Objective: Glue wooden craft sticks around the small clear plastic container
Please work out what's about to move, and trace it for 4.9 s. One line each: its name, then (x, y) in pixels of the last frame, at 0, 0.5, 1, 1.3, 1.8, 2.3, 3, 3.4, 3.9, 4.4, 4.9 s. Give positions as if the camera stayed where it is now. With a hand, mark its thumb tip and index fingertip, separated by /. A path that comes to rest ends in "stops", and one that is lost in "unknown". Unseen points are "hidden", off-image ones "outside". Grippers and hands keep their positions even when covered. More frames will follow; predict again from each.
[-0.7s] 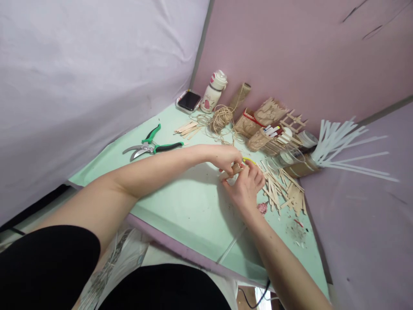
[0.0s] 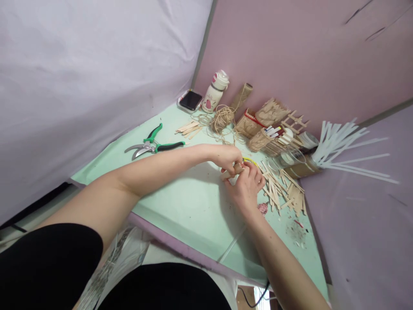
clear plastic container with craft sticks glued on: (232, 173) (232, 173) (232, 172) (232, 172) (233, 172) (252, 145) (250, 171) (250, 175) (248, 176) (248, 183) (250, 180)
left hand: (230, 173)/(229, 176) (231, 174)/(230, 175) (231, 173)/(231, 175) (228, 171)/(230, 173) (229, 171)/(229, 173) (249, 144)/(244, 142) (251, 173)/(244, 173) (252, 176)/(242, 177) (252, 178)/(241, 177) (252, 173)/(239, 172) (256, 188)/(245, 187)
right hand: (229, 177)/(238, 168) (230, 176)/(237, 169) (233, 176)/(238, 168) (234, 174)/(237, 168) (233, 176)/(237, 168) (257, 170)/(254, 174) (262, 186)/(256, 190) (262, 190)/(257, 194) (260, 192)/(253, 194) (271, 198)/(272, 189) (258, 189)/(251, 183)

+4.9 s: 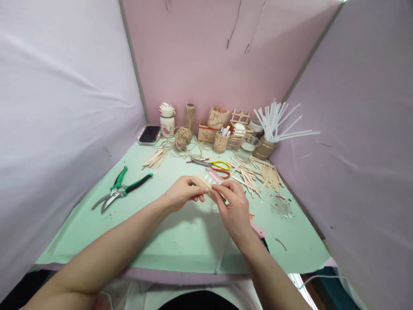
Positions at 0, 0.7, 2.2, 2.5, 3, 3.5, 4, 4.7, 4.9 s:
clear plastic container with craft sticks glued on: (208, 185) (207, 186) (207, 179) (196, 178) (196, 185) (198, 182) (194, 183) (191, 185) (190, 185)
left hand: (213, 190)/(209, 192) (213, 191)/(209, 192) (198, 178)/(199, 183) (191, 181)/(187, 185) (189, 189)/(195, 176) (192, 195)/(184, 194) (187, 192)/(186, 192) (188, 180)/(184, 183) (189, 179)/(184, 183)
right hand: (215, 190)/(209, 187) (215, 191)/(208, 188) (230, 180)/(224, 172) (221, 187)/(217, 181) (201, 184)/(200, 187) (202, 180)/(201, 182) (198, 185)/(198, 187) (194, 178)/(191, 179) (192, 178)/(191, 182)

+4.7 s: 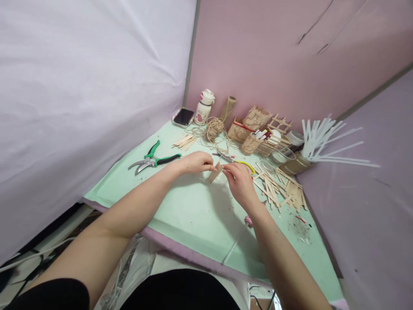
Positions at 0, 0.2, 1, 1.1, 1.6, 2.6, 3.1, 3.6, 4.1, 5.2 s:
left hand: (215, 169)/(210, 171) (216, 168)/(210, 171) (218, 167)/(221, 169) (219, 167)/(219, 170) (218, 168)/(218, 170) (212, 171)/(217, 172) (214, 174)/(218, 170) (218, 179)/(223, 144) (218, 176)/(221, 143) (248, 201)/(245, 207)
right hand: (224, 169)/(220, 170) (222, 169)/(219, 172) (224, 169)/(223, 169) (224, 169)/(223, 170) (224, 168)/(223, 171) (233, 171)/(231, 169) (272, 181)/(270, 182) (310, 198)/(305, 201) (286, 189)/(289, 185) (273, 214)/(265, 218)

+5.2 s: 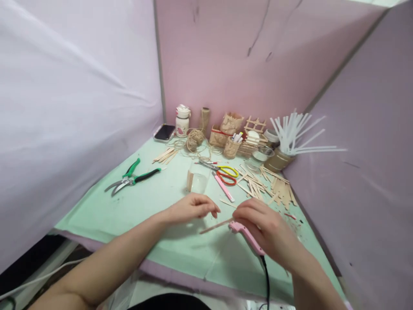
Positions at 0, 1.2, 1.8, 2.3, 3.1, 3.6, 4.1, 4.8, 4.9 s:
pink hot glue gun: (243, 232) (245, 224) (264, 213) (249, 215) (246, 209) (249, 217) (233, 243) (228, 238) (228, 238)
wooden craft stick: (216, 226) (227, 229) (200, 194) (199, 192) (211, 238) (205, 216) (193, 195) stops
left hand: (217, 207)/(220, 213) (218, 233)/(226, 232) (202, 199)/(208, 197) (203, 189)/(208, 190) (217, 233)/(220, 237) (209, 207)/(208, 210) (194, 183)/(198, 183) (197, 188)/(199, 191) (198, 189)/(199, 192)
right hand: (240, 217)/(234, 222) (245, 238)/(254, 230) (255, 222)/(260, 221) (246, 224)/(234, 221) (222, 211)/(227, 213) (231, 217)/(230, 220) (220, 253)/(212, 244) (214, 246)/(209, 228) (214, 247)/(209, 235)

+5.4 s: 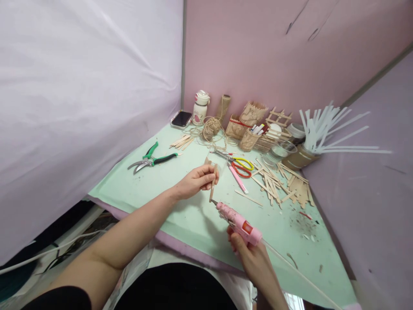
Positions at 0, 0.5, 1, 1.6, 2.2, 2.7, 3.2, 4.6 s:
left hand: (218, 174)/(217, 178) (215, 174)/(216, 178) (215, 178)/(216, 182) (215, 179)/(216, 183) (216, 180)/(216, 184) (216, 183)/(216, 186) (215, 180)/(216, 183) (215, 178)/(215, 181)
right hand: (233, 230)/(227, 234) (243, 227)/(229, 237) (234, 221)/(226, 235) (233, 220)/(225, 235) (232, 221)/(224, 235) (235, 220)/(227, 234) (232, 222)/(225, 237) (235, 227)/(227, 242)

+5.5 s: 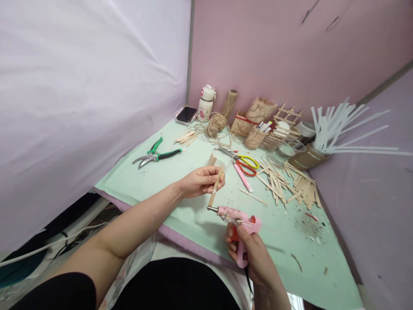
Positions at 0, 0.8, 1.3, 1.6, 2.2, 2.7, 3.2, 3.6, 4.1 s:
wooden craft stick: (215, 189) (216, 189) (216, 190) (216, 190) (215, 189) (218, 195) (216, 196) (218, 199) (216, 201)
left hand: (220, 177)/(221, 181) (220, 178)/(221, 181) (223, 180)/(222, 185) (222, 179)/(221, 182) (221, 177)/(221, 181) (225, 184)/(226, 187) (226, 179)/(224, 182) (225, 181)/(223, 185) (224, 184)/(223, 188)
right hand: (237, 224)/(229, 237) (236, 224)/(229, 237) (238, 221)/(231, 234) (237, 223)/(230, 236) (237, 225)/(229, 238) (244, 219)/(237, 232) (243, 220)/(235, 232) (242, 221)/(233, 233) (241, 221)/(232, 234)

